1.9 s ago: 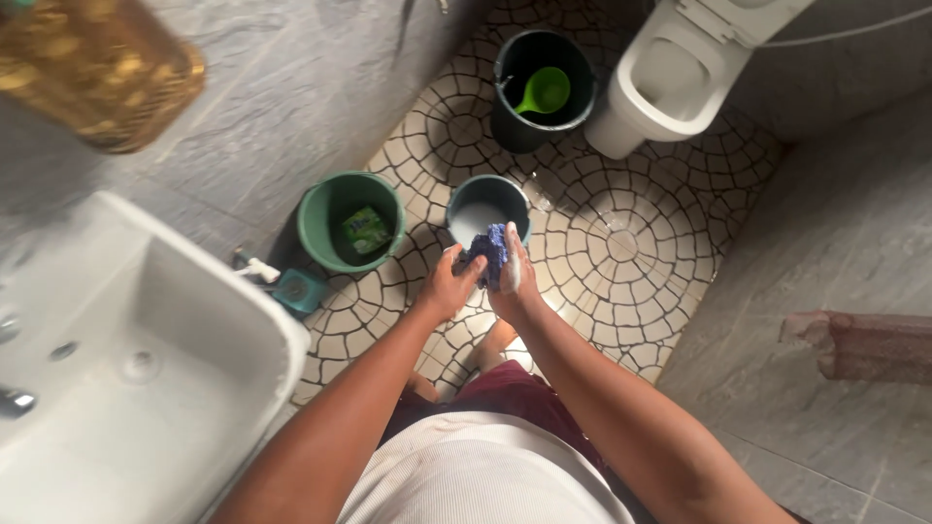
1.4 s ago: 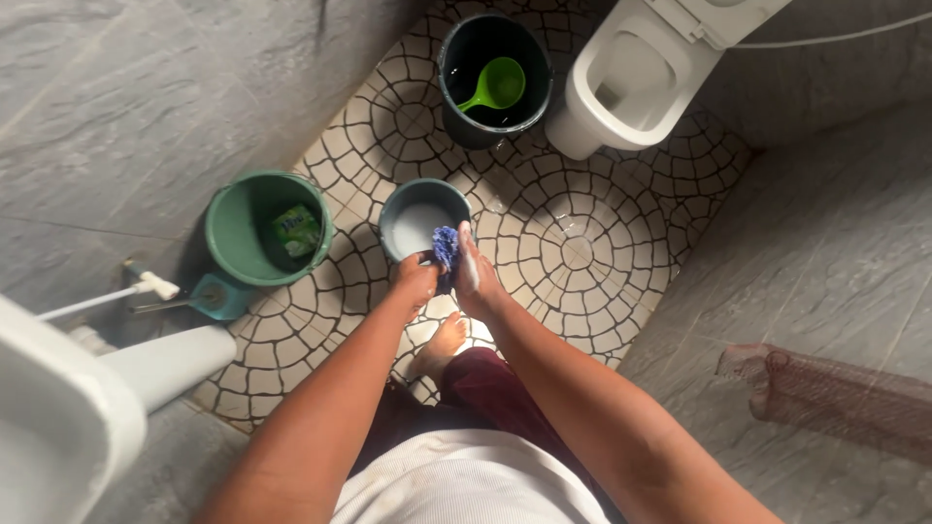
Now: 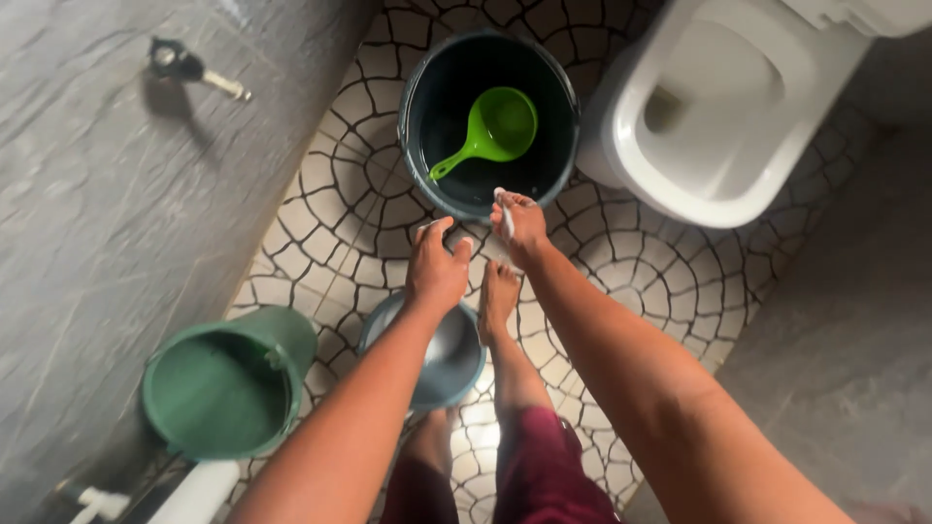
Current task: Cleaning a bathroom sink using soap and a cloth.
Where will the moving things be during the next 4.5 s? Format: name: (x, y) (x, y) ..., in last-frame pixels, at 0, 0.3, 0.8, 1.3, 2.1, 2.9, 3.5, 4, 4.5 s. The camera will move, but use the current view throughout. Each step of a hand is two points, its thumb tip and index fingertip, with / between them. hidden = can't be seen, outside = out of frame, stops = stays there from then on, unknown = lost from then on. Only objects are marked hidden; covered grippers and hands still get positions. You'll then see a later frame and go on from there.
bright green plastic water dipper: (501, 125) (501, 125) (494, 176) (431, 199) outside hidden hidden hidden hidden
left hand: (467, 240)/(447, 220) (459, 229)/(443, 213) (449, 215)/(437, 204) (445, 236)/(432, 229) (300, 371)/(275, 334) unknown
right hand: (499, 190)/(499, 197) (467, 197)/(465, 202) (457, 202)/(451, 207) (446, 256)/(452, 258) (471, 379)/(441, 375) unknown

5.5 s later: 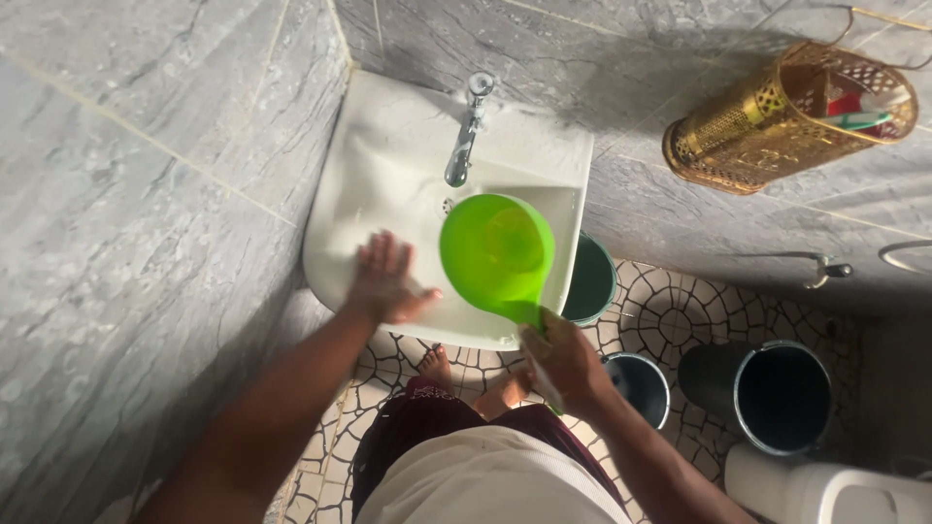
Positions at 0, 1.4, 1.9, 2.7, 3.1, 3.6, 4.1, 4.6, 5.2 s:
bright green plastic water dipper: (498, 256) (549, 240) (614, 231) (562, 99) (566, 69) (564, 198) (523, 64) (415, 41) (540, 215)
left hand: (439, 288)/(408, 239) (452, 245)/(424, 198) (520, 299)/(502, 239) (475, 125)/(476, 101) (493, 108)/(498, 74) (455, 179)/(454, 149) (440, 183)/(431, 124) (437, 188)/(431, 125) (462, 255)/(426, 208)
right hand: (521, 328)/(518, 344) (550, 314)/(546, 322) (591, 307)/(581, 312) (548, 202)/(547, 176) (527, 191)/(570, 142) (534, 274)/(536, 250) (488, 207)/(536, 150) (437, 182)/(441, 118) (513, 294)/(519, 268)

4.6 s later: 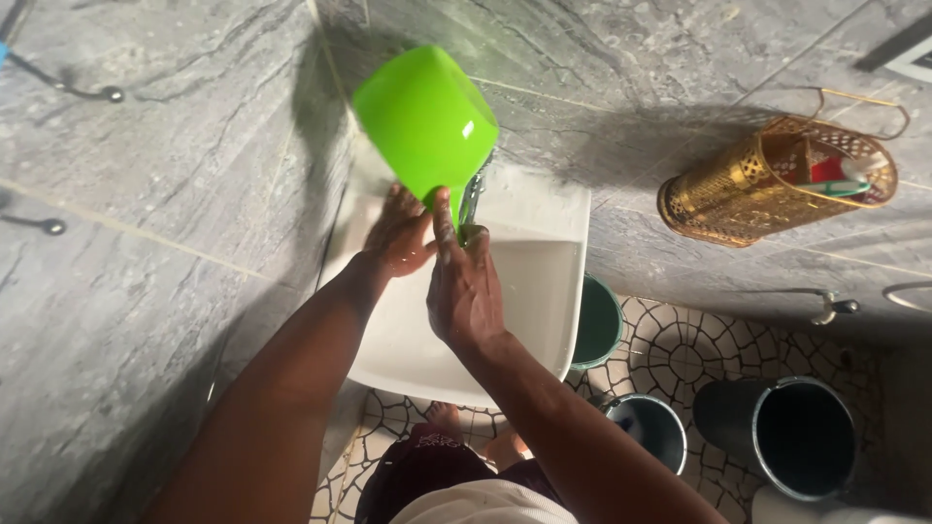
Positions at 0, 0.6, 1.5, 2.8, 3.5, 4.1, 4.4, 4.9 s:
bright green plastic water dipper: (427, 124) (546, 269) (744, 420) (800, 461) (696, 418) (766, 420) (844, 454) (844, 434)
left hand: (446, 240)/(441, 182) (471, 303)/(436, 258) (645, 377)/(649, 348) (766, 436)/(766, 418) (728, 430)/(732, 414) (765, 446)/(764, 425) (807, 425)/(771, 407) (775, 392)/(758, 369)
right hand: (448, 247)/(451, 190) (521, 347)/(527, 319) (701, 474)/(681, 460) (783, 483)/(784, 482) (678, 443)/(687, 428) (770, 469)/(759, 453) outside/(855, 508) outside/(878, 513)

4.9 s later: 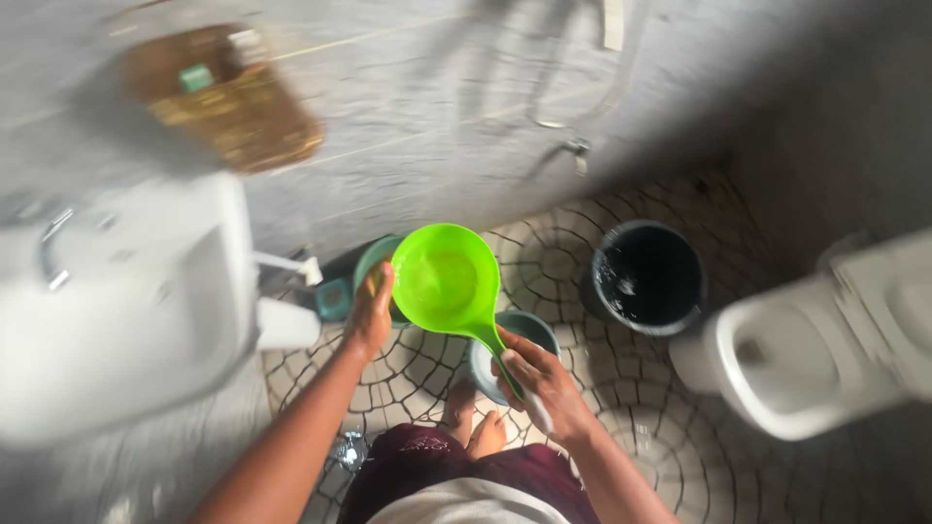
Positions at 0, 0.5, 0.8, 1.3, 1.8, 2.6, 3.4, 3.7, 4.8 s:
bright green plastic water dipper: (446, 279) (235, 249) (135, 232) (126, 201) (120, 191) (155, 191) (127, 223) (31, 197) outside
left hand: (385, 276)/(394, 261) (164, 264)/(206, 257) (161, 263)/(157, 253) (202, 250)/(185, 211) (216, 237)/(200, 195) (211, 252)/(168, 209) (187, 281)/(147, 250) (114, 304)/(124, 302) (97, 257)/(84, 242)
right hand: (506, 353)/(488, 331) (300, 308)/(298, 289) (198, 294)/(209, 270) (148, 283)/(179, 246) (125, 274)/(162, 230) (157, 270)/(192, 231) (137, 301)/(170, 256) (64, 285)/(90, 235) outside

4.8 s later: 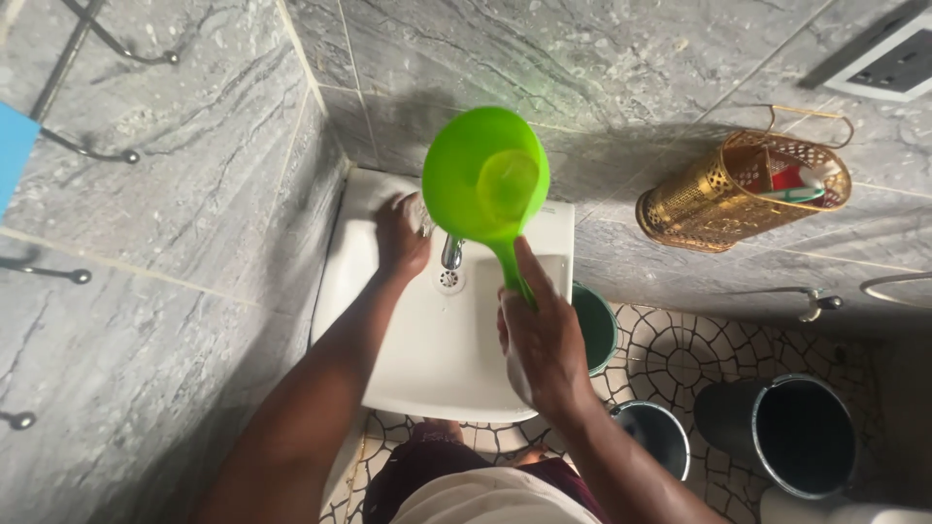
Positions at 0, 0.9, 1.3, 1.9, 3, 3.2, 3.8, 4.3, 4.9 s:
bright green plastic water dipper: (486, 176) (473, 203) (512, 253) (480, 319) (505, 310) (541, 272) (538, 189) (556, 183) (533, 191)
left hand: (426, 222)/(415, 199) (410, 275)/(368, 230) (458, 351)/(424, 301) (447, 322)/(448, 305) (412, 288)/(401, 276) (444, 252)/(438, 233) (454, 211)/(478, 220) (475, 210)/(468, 198) (489, 272)/(471, 220)
right hand: (507, 296)/(523, 241) (507, 342)/(510, 277) (561, 381)/(554, 337) (545, 407)/(527, 378) (535, 394)/(543, 361) (560, 376)/(584, 327) (543, 304)/(571, 247) (552, 314)/(570, 252) (547, 313)/(548, 262)

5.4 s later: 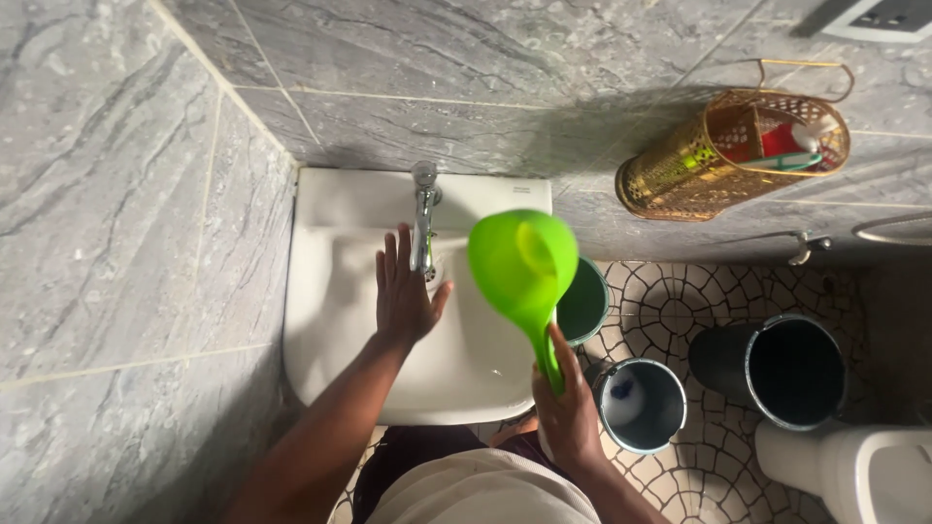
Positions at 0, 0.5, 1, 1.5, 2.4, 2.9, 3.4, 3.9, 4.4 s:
bright green plastic water dipper: (523, 266) (514, 289) (618, 301) (724, 379) (815, 416) (847, 381) stops
left hand: (448, 286)/(418, 234) (433, 326)/(394, 282) (516, 364)/(484, 315) (630, 426)/(656, 393) (785, 430)/(781, 397) (760, 408)/(753, 380) (721, 419)/(699, 392) (704, 415)/(679, 391) (694, 412)/(672, 392)
right hand: (537, 370)/(555, 325) (554, 390)/(562, 353) (628, 398)/(625, 367) (732, 452)/(732, 429) (848, 455)/(838, 443) (830, 437)/(816, 436) (773, 470)/(767, 465) (802, 440)/(799, 437) (747, 425)/(743, 416)

